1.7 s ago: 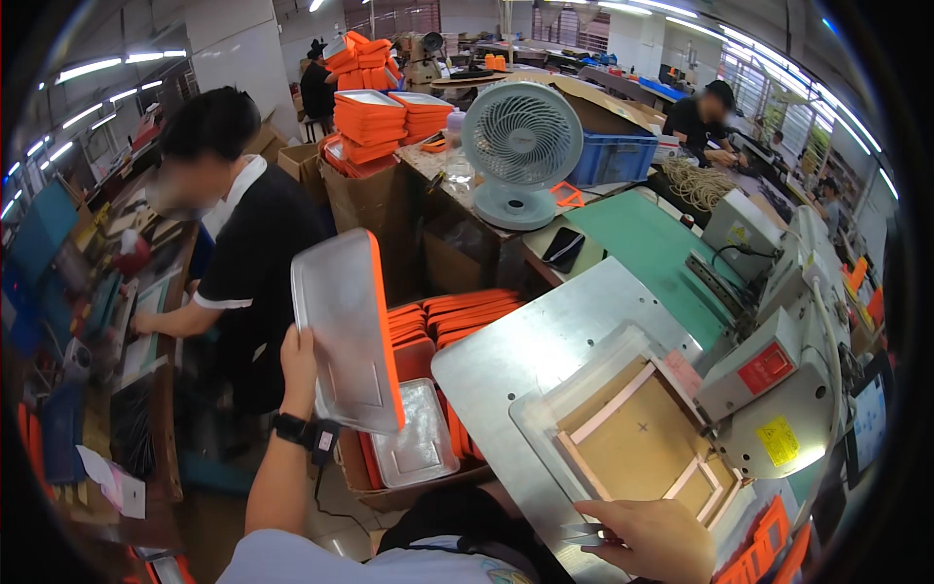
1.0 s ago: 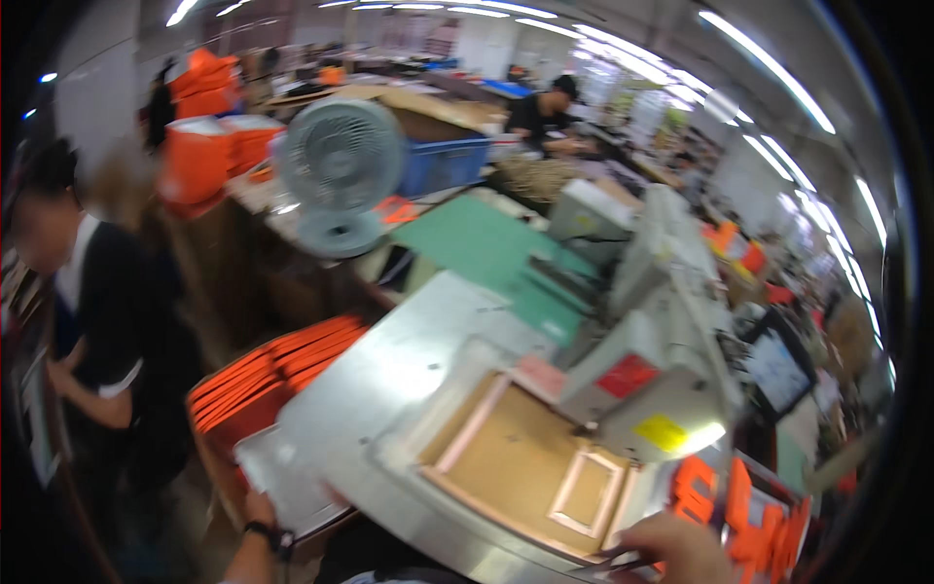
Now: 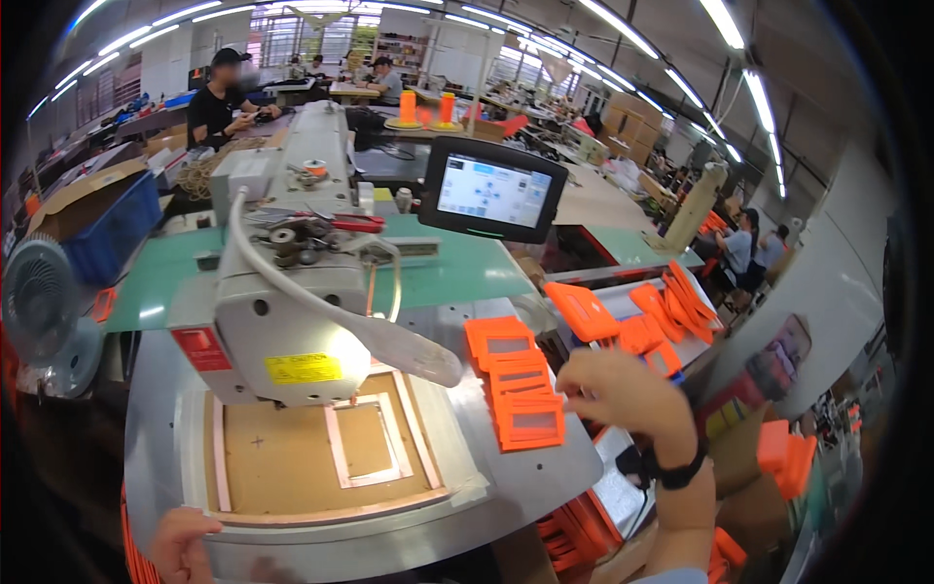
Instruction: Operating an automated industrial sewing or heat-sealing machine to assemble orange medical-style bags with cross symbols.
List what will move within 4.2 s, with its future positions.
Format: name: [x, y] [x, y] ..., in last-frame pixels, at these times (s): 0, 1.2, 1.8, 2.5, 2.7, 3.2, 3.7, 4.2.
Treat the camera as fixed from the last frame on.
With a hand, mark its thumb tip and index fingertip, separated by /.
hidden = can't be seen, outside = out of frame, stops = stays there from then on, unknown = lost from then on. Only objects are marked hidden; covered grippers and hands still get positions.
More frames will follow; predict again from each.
orange-edged clear window pocket: [530, 423] [416, 480] [375, 439] [372, 444] [370, 443] [364, 437] [361, 437] [377, 432]
left hand: [200, 537]/[207, 524] [394, 498]/[399, 505] [332, 469]/[344, 438] [361, 469]/[355, 424] [362, 473]/[356, 426] [348, 477]/[358, 438] [345, 495]/[371, 467] [336, 494]/[356, 473]
right hand: [568, 406]/[567, 388] [432, 451]/[441, 447] [377, 408]/[370, 389] [388, 418]/[385, 408] [391, 427]/[387, 414] [405, 446]/[388, 411] [411, 468]/[396, 428] [413, 477]/[391, 424]

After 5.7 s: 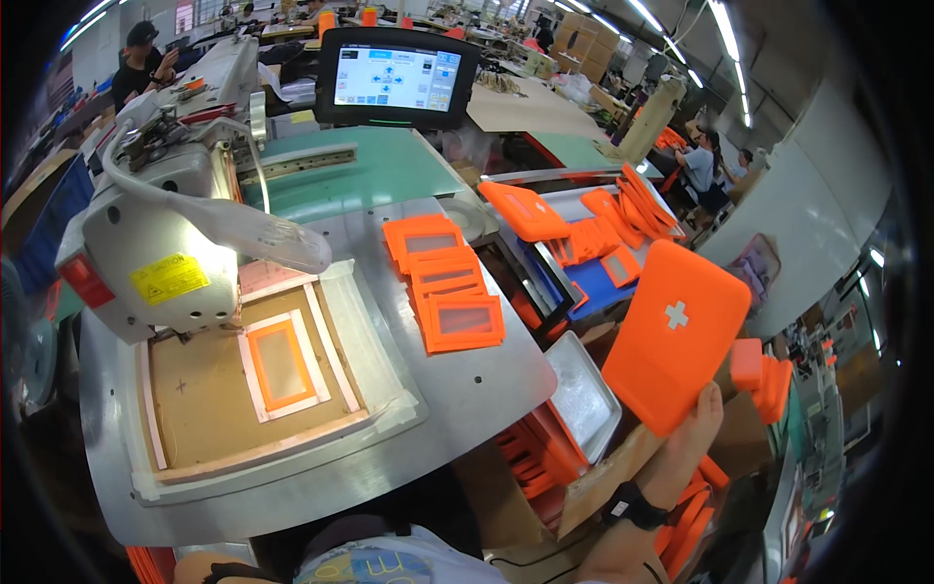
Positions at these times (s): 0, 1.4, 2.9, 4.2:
orange case shell with white cross and silver lining: [674, 336] [236, 379] [253, 386] [264, 370]
right hand: [706, 383]/[699, 378] [365, 408]/[357, 396] [366, 418]/[359, 411] [333, 359]/[331, 338]

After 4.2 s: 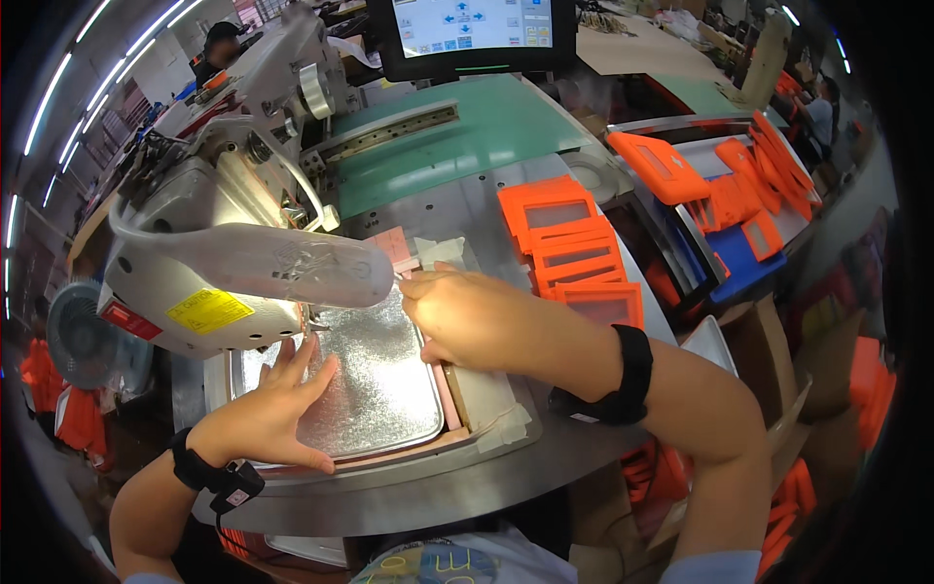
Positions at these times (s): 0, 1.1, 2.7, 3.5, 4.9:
orange case shell with white cross and silver lining: [347, 380] [348, 391] [346, 393] [346, 385] [305, 387]
left hand: [330, 478]/[326, 363] [366, 463]/[352, 360] [377, 462]/[381, 395] [373, 463]/[379, 393] [330, 461]/[338, 399]
right hand: [435, 357]/[433, 332] [486, 409]/[447, 304] [481, 418]/[437, 302] [472, 422]/[429, 304] [416, 430]/[407, 327]

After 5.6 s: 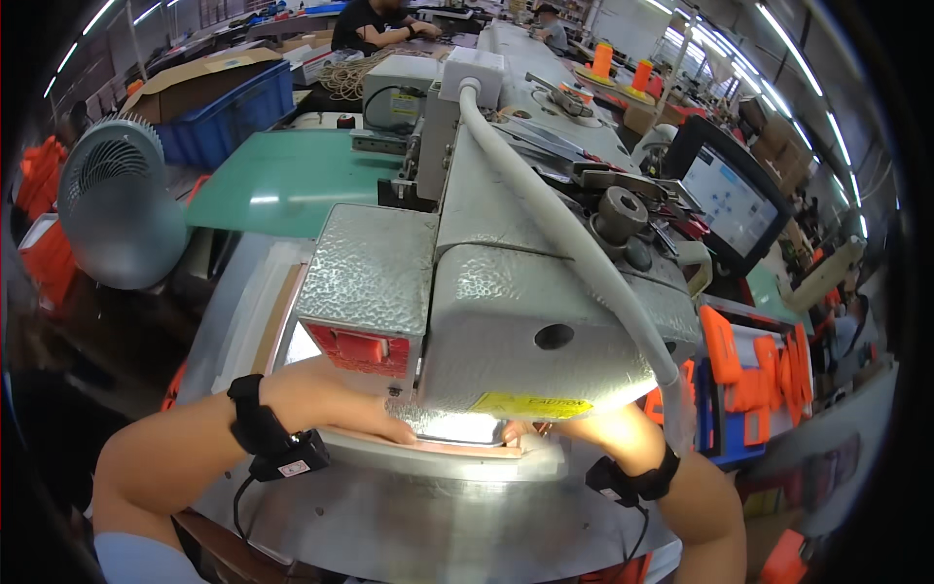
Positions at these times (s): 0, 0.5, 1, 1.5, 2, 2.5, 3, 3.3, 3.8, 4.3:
orange case shell with white cross and silver lining: [430, 420] [467, 427] [484, 426] [464, 399] [439, 431] [381, 435] [259, 419] [171, 432] [252, 358] [187, 382]
left hand: [419, 444]/[409, 402] [398, 373]/[429, 393] [465, 420]/[469, 401] [448, 406]/[442, 368] [336, 423]/[321, 388] [267, 467]/[255, 388] [252, 498]/[254, 474] [177, 503]/[176, 479] [261, 449]/[265, 436] [184, 438]/[197, 419]
right hand: [508, 433]/[506, 380] [562, 404]/[535, 377] [561, 396]/[551, 348] [547, 424]/[542, 317] [542, 473]/[568, 410] [503, 447]/[513, 433] [417, 497]/[411, 464] [412, 529]/[397, 508] [550, 391]/[550, 399] [517, 424]/[527, 426]

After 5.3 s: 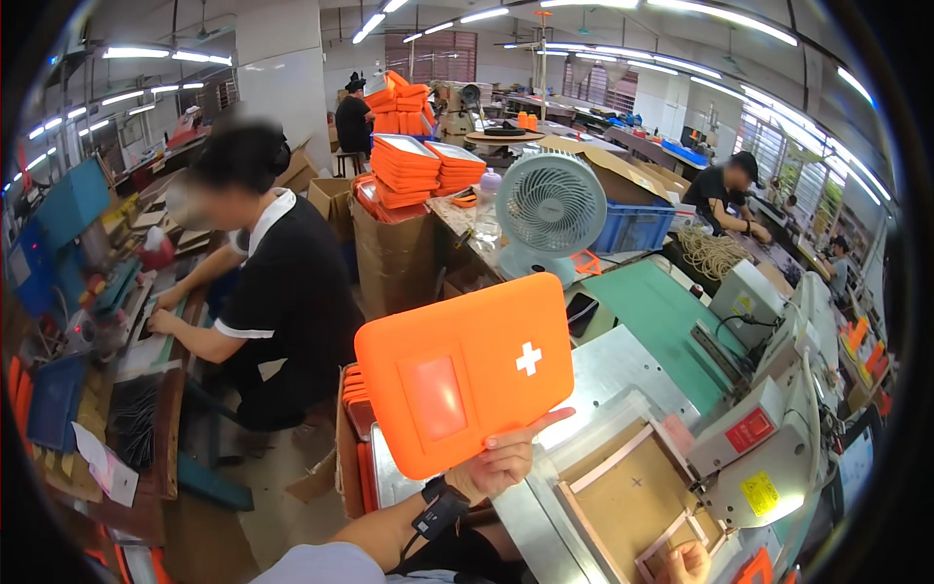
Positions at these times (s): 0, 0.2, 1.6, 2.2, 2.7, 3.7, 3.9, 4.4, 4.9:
orange-edged clear window pocket: [435, 397] [405, 416] hidden hidden hidden hidden hidden hidden hidden
orange case shell with white cross and silver lining: [467, 372] [413, 367] hidden hidden hidden hidden hidden hidden hidden
orange-edged clear window pocket: outside outside outside outside outside [673, 550] [671, 553] stops
left hand: [504, 410]/[550, 414] [442, 393]/[470, 389] [618, 566]/[649, 561] [647, 422]/[653, 426] [626, 532]/[645, 534] [617, 545]/[644, 549] [616, 547]/[645, 558] [616, 558]/[642, 559] [627, 553]/[656, 551]
right hand: [676, 554]/[674, 557] [676, 553]/[675, 555] [616, 571]/[627, 561] unknown

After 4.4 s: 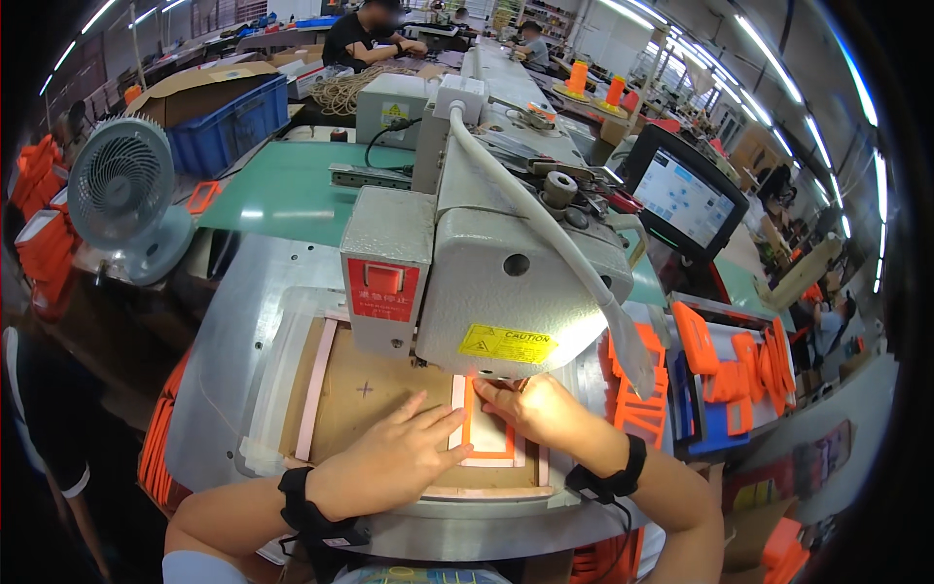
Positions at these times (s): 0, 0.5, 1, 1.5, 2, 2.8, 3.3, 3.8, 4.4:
orange-edged clear window pocket: [489, 419] [486, 424] [488, 422] [482, 423] [484, 399] [484, 399] [484, 399] [484, 399] hidden
orange case shell with white cross and silver lining: [676, 509] [676, 509] [676, 509] [676, 509] [676, 509] [746, 503] [555, 520] [437, 442] [431, 416]
left hand: [435, 466]/[466, 445] [442, 451]/[473, 427] [434, 454]/[475, 429] [435, 475]/[471, 456] [424, 460]/[449, 448] [418, 459]/[450, 449] [401, 572]/[433, 517] [326, 468]/[324, 448] [344, 483]/[364, 467]
right hand: [489, 405]/[481, 382] [499, 402]/[480, 384] [521, 403]/[506, 386] [506, 452]/[504, 399] [601, 493]/[618, 463] [722, 553]/[723, 548] [646, 570]/[650, 565] [531, 493]/[533, 477] [497, 488]/[494, 480]

